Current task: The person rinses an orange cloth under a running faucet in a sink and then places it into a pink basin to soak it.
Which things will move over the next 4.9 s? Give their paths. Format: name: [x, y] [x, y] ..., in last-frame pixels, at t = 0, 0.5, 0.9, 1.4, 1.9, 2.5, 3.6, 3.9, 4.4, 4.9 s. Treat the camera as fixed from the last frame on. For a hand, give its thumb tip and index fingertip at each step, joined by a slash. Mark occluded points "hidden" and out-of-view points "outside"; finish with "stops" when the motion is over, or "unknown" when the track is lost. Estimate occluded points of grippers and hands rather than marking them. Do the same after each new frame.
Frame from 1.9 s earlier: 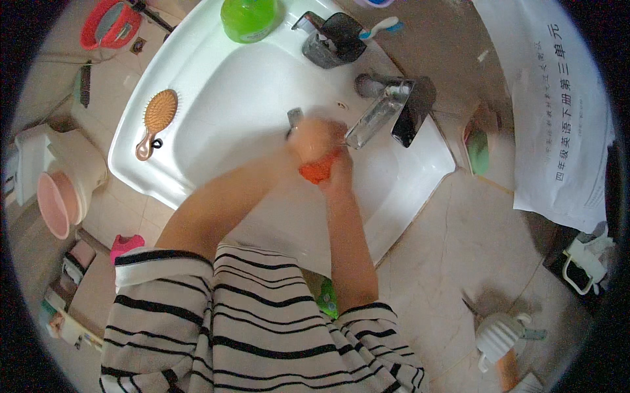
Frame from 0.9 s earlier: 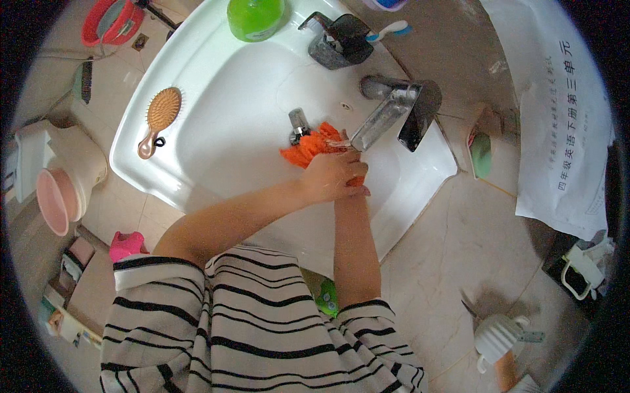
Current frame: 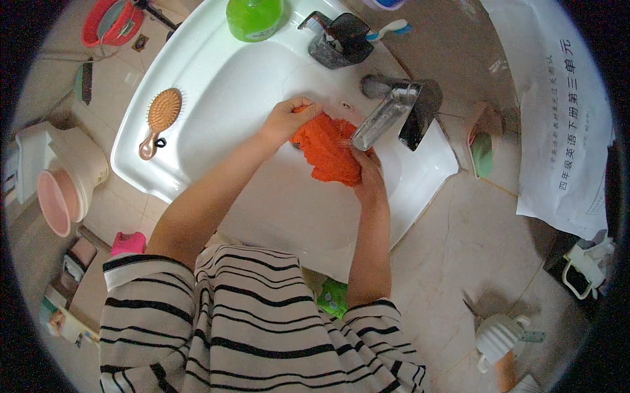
orange cloth: [328, 147] [334, 166] [336, 160] [336, 137] [337, 159] [321, 163] [318, 166] [335, 160] [344, 161] [321, 161]
left hand: [318, 111]/[319, 112] [349, 200]/[363, 185] [346, 140]/[347, 129] [348, 131]/[344, 129] [315, 169]/[311, 151] [351, 140]/[342, 138] [341, 139]/[331, 136] [338, 133]/[333, 134] [315, 152]/[313, 142] [349, 138]/[338, 134]
right hand: [352, 145]/[350, 135] [354, 168]/[338, 154] [360, 153]/[344, 142] [350, 127]/[335, 122] [386, 152]/[366, 139] [345, 132]/[330, 126] [300, 137]/[304, 139] [352, 138]/[340, 135] [388, 160]/[380, 147] [337, 137]/[327, 133]

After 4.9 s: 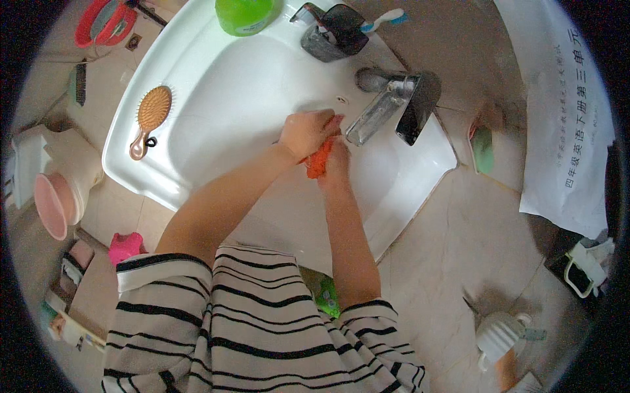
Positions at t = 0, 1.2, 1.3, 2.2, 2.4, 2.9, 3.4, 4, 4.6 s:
orange cloth: [319, 158] [334, 151] [329, 137] [329, 135] [332, 168] [342, 154] [326, 151] [330, 160] [303, 153]
left hand: [347, 135]/[337, 131] [359, 179]/[355, 163] [355, 164]/[349, 152] [343, 163]/[346, 144] [353, 206]/[357, 190] [348, 145]/[348, 134] [338, 124]/[335, 124] [317, 168]/[326, 143] [358, 157]/[353, 150]
right hand: [335, 134]/[325, 130] [356, 142]/[340, 131] [348, 139]/[335, 130] [364, 160]/[359, 156] [351, 158]/[339, 147] [358, 143]/[341, 133] [342, 125]/[332, 124] [353, 153]/[353, 142] [344, 139]/[335, 130]

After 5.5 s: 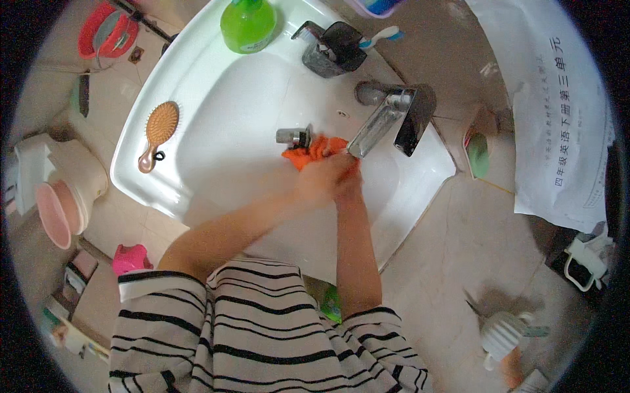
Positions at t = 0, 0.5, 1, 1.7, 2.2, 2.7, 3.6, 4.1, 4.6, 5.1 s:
orange cloth: [317, 150] [316, 170] [338, 168] [321, 170] [330, 159] [337, 186] [335, 194] [318, 157] [313, 151] [332, 169]
left hand: [351, 173]/[347, 162] [332, 130]/[329, 126] [310, 154]/[313, 150] [325, 166]/[332, 147] [337, 164]/[341, 142] [300, 180]/[304, 158] [343, 147]/[339, 145] [325, 151]/[321, 138] [320, 129]/[316, 143] [301, 185]/[303, 168]
right hand: [351, 151]/[336, 140] [334, 158]/[318, 152] [342, 174]/[342, 155] [336, 162]/[322, 155] [344, 141]/[329, 136] [359, 171]/[346, 167] [358, 184]/[347, 179] [346, 147]/[325, 136] [326, 130]/[323, 129] [363, 159]/[353, 145]

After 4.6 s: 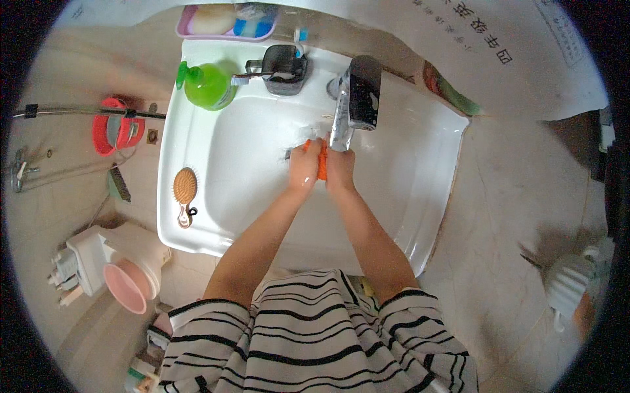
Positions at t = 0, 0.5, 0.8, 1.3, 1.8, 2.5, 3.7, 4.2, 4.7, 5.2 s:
orange cloth: [322, 161] [343, 171] [343, 178] [329, 171] [342, 160] [343, 171] [350, 176] [338, 172] [336, 172] [350, 167]
left hand: [319, 140]/[322, 152] [317, 196]/[315, 180] [330, 167]/[326, 161] [336, 132]/[333, 136] [310, 133]/[317, 129] [386, 209]/[383, 197] [325, 180]/[323, 167] [366, 180]/[359, 168] [322, 144]/[320, 139] [312, 166]/[310, 158]
right hand: [325, 138]/[323, 138] [366, 150]/[352, 141] [366, 154]/[353, 147] [336, 140]/[327, 141] [372, 158]/[373, 139] [342, 154]/[329, 149] [357, 177]/[352, 160] [352, 153]/[340, 150] [343, 152]/[335, 147] [385, 173]/[388, 139]

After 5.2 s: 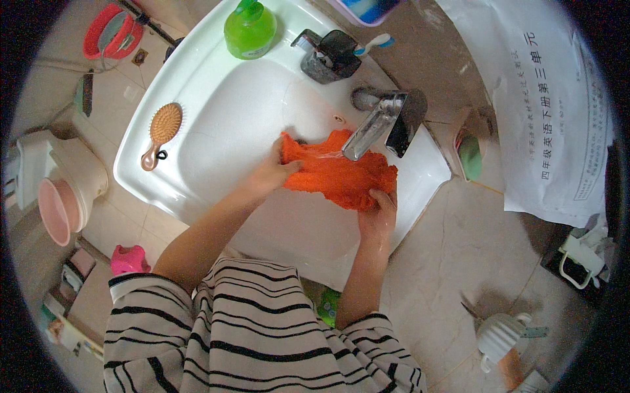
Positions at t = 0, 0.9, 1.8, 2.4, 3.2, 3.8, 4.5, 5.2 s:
orange cloth: [339, 173] [332, 176] [325, 161] [337, 177] [304, 179] [332, 176] [300, 153] [321, 155]
left hand: [303, 156]/[300, 148] [332, 166]/[330, 149] [338, 151]/[335, 150] [321, 179]/[327, 168] [325, 144]/[319, 144] [318, 152]/[311, 152] [347, 156]/[337, 153] [308, 125]/[313, 122]
right hand: [372, 193]/[384, 163] [345, 165]/[329, 155] [338, 142]/[326, 138] [373, 160]/[359, 149] [319, 146]/[309, 144] [348, 176]/[348, 159] [338, 140]/[325, 134] [356, 155]/[357, 144]

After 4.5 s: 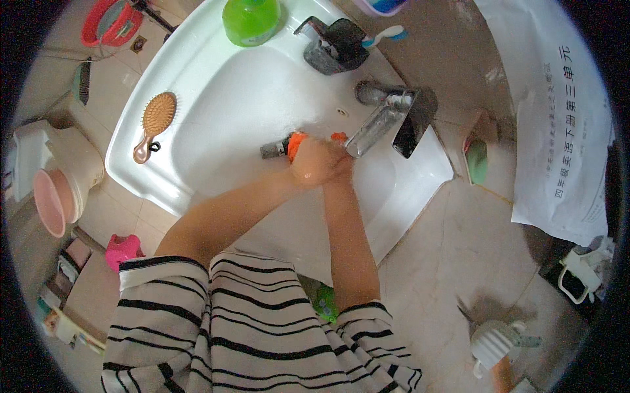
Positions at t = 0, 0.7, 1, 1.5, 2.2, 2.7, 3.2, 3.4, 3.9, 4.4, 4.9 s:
orange cloth: [298, 145] [321, 149] [335, 158] [345, 158] [294, 186] [290, 192] [310, 193] [300, 188] [210, 206] [64, 261] [53, 224]
left hand: [347, 151]/[337, 147] [308, 118]/[313, 114] [322, 150]/[325, 143] [346, 158]/[339, 147] [286, 165]/[287, 157] [292, 212]/[286, 199] [298, 179]/[306, 189] [297, 188]/[291, 186] [190, 213]/[190, 200] [54, 264]/[57, 260] [54, 244]/[57, 237]
right hand: [338, 133]/[326, 127] [357, 150]/[358, 138] [371, 162]/[377, 152] [383, 170]/[397, 141] [320, 190]/[304, 177] [300, 174]/[293, 170] [308, 177]/[310, 185] [316, 170]/[309, 171] [238, 209]/[229, 184] [62, 255]/[66, 242] [51, 219]/[54, 217]

